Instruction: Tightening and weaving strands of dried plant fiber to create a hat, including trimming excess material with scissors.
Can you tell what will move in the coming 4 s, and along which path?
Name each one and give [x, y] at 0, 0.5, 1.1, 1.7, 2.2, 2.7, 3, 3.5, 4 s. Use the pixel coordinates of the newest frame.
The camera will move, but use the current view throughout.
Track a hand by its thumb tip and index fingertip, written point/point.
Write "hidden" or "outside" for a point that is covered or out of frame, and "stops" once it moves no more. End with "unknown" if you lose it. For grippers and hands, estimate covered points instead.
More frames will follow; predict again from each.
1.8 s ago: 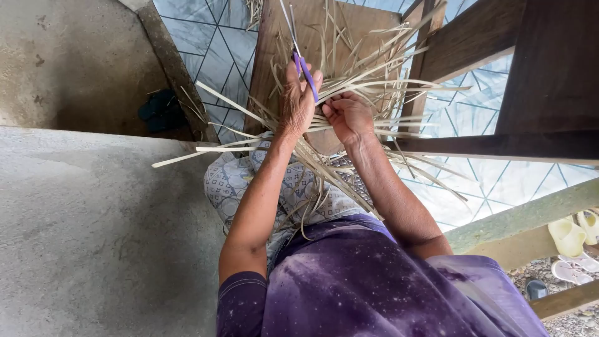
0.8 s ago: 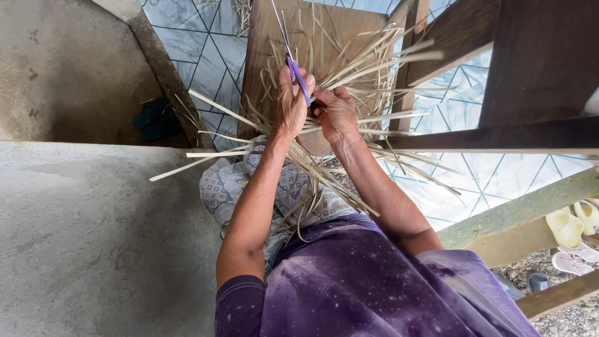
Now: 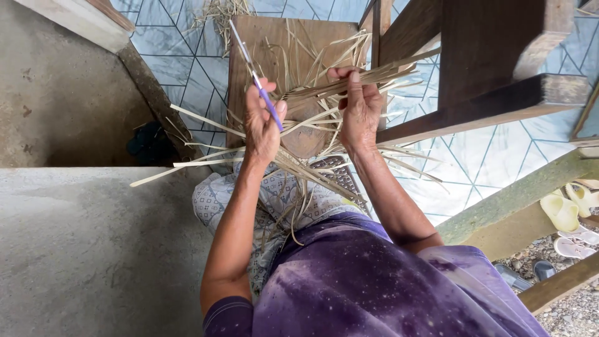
purple-handled scissors: [256, 79] [270, 145] [276, 149] [272, 150] [280, 149] [279, 147] [284, 144] [245, 85] [272, 91]
partly woven fiber hat: [304, 114] [290, 128] [295, 132] [293, 129] [292, 131] [293, 128] [296, 125] [301, 122] [311, 118]
left hand: [291, 99]/[272, 78] [270, 144]/[253, 114] [267, 176]/[254, 146] [260, 177]/[252, 159] [276, 172]/[261, 155] [271, 174]/[260, 166] [273, 167]/[267, 159] [276, 111]/[261, 87] [296, 112]/[284, 89]
right hand: [351, 72]/[334, 78] [305, 106]/[302, 122] [305, 149]/[308, 164] [303, 150]/[312, 164] [301, 156]/[314, 167] [302, 153]/[316, 164] [307, 149]/[317, 161] [347, 121]/[343, 131] [344, 162]/[336, 163]

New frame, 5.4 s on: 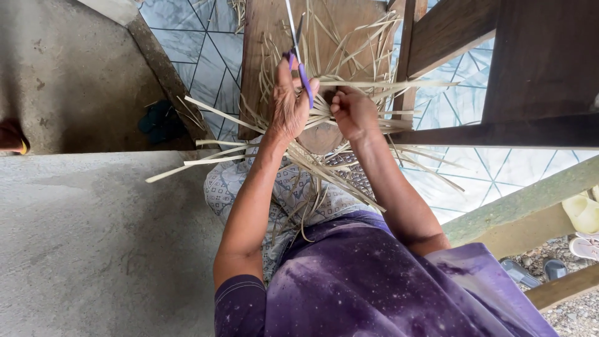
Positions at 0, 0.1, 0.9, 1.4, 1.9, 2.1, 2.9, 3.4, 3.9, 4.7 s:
purple-handled scissors: [296, 51] [304, 45] [318, 41] [324, 40] [320, 40] [304, 43] [284, 133] [285, 134] [288, 131] [238, 65]
partly woven fiber hat: [323, 108] [321, 107] [320, 110] [325, 107] [327, 106] [326, 107] [308, 112] [310, 112] [311, 112] [310, 107]
left hand: [317, 82]/[298, 55] [322, 71]/[302, 43] [330, 65]/[316, 41] [335, 72]/[321, 43] [337, 67]/[322, 50] [319, 77]/[309, 66] [282, 159]/[267, 134] [271, 156]/[266, 147] [285, 159]/[273, 143] [269, 106]/[264, 86]
right hand: [345, 96]/[339, 84] [344, 101]/[337, 89] [342, 76]/[340, 74] [365, 81]/[354, 79] [378, 83]/[360, 84] [372, 86]/[345, 108] [315, 136]/[340, 154] [316, 135]/[338, 155] [316, 133]/[340, 148] [371, 31]/[355, 57]

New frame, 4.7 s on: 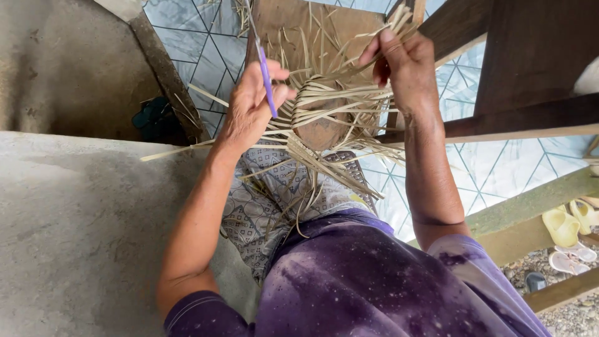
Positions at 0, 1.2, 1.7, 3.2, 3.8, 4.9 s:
purple-handled scissors: [260, 51] [290, 33] [249, 86] hidden hidden hidden
partly woven fiber hat: [323, 98] [333, 96] [331, 92] [296, 91] [295, 98] [306, 131]
left hand: [285, 93]/[282, 73] [294, 47]/[284, 52] [230, 83]/[229, 81] unknown
right hand: [386, 31]/[369, 54] [376, 140]/[373, 133] [379, 145]/[375, 138] [402, 141]/[411, 115] [303, 126]/[300, 124] [327, 157]/[329, 153]

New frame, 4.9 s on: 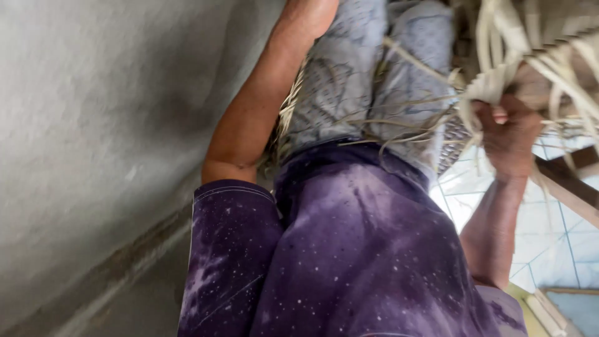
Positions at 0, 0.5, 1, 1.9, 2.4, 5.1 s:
partly woven fiber hat: [524, 66] [525, 93] [566, 99] [575, 90] [579, 89] hidden
tied bundle of fiber strips: [292, 98] [292, 98] [292, 98] [305, 81] [305, 101] [298, 91]
right hand: [477, 106]/[485, 105] [527, 97]/[522, 93] [575, 101]/[568, 100] [563, 100]/[580, 121] [559, 101]/[573, 118] unknown

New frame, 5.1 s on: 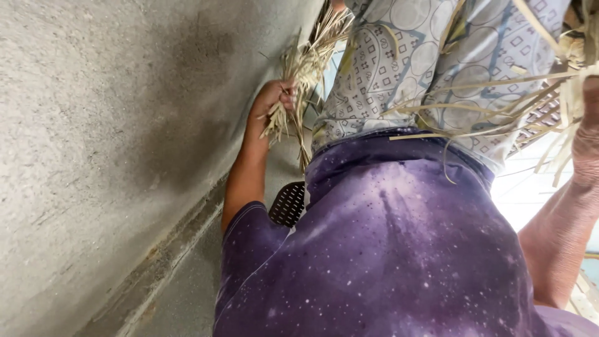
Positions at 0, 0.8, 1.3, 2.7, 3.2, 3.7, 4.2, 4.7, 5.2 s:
tied bundle of fiber strips: [301, 75] [313, 6] [465, 6] [424, 106] [413, 118] [499, 197] stops
single fiber strip: hidden hidden hidden hidden outside [438, 61] [439, 63] [440, 65] [502, 90]
left hand: [292, 81]/[296, 86] [326, 60]/[347, 26] [476, 42]/[509, 6] [447, 105]/[496, 62] outside [494, 120]/[535, 120] [485, 160]/[485, 161] [400, 58]/[405, 56] [498, 103]/[498, 100]

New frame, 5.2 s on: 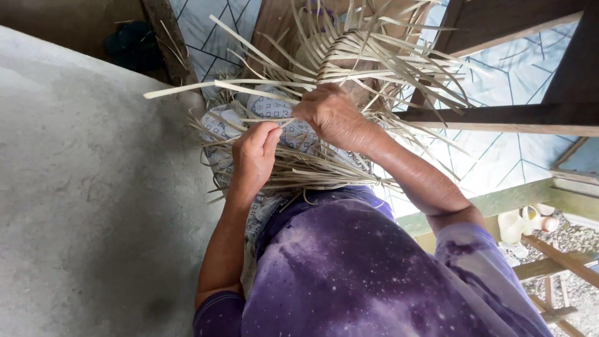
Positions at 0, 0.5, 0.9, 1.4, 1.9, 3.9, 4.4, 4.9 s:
single fiber strip: [283, 122] [281, 118] [284, 119] [284, 113] [268, 146] [301, 133] [290, 115] [291, 115]
left hand: [280, 129]/[281, 127] [283, 123]/[283, 123] [281, 121]/[278, 138] [268, 173]/[273, 180] [263, 156]/[269, 169] [279, 168]/[277, 170] [287, 120]/[285, 117] [260, 198]/[258, 205]
right hand: [300, 113]/[298, 121] [296, 115]/[296, 123] [290, 104]/[297, 115] [326, 35]/[320, 46] [273, 139]/[263, 135] [298, 64]/[300, 93] [299, 109]/[304, 114] unknown

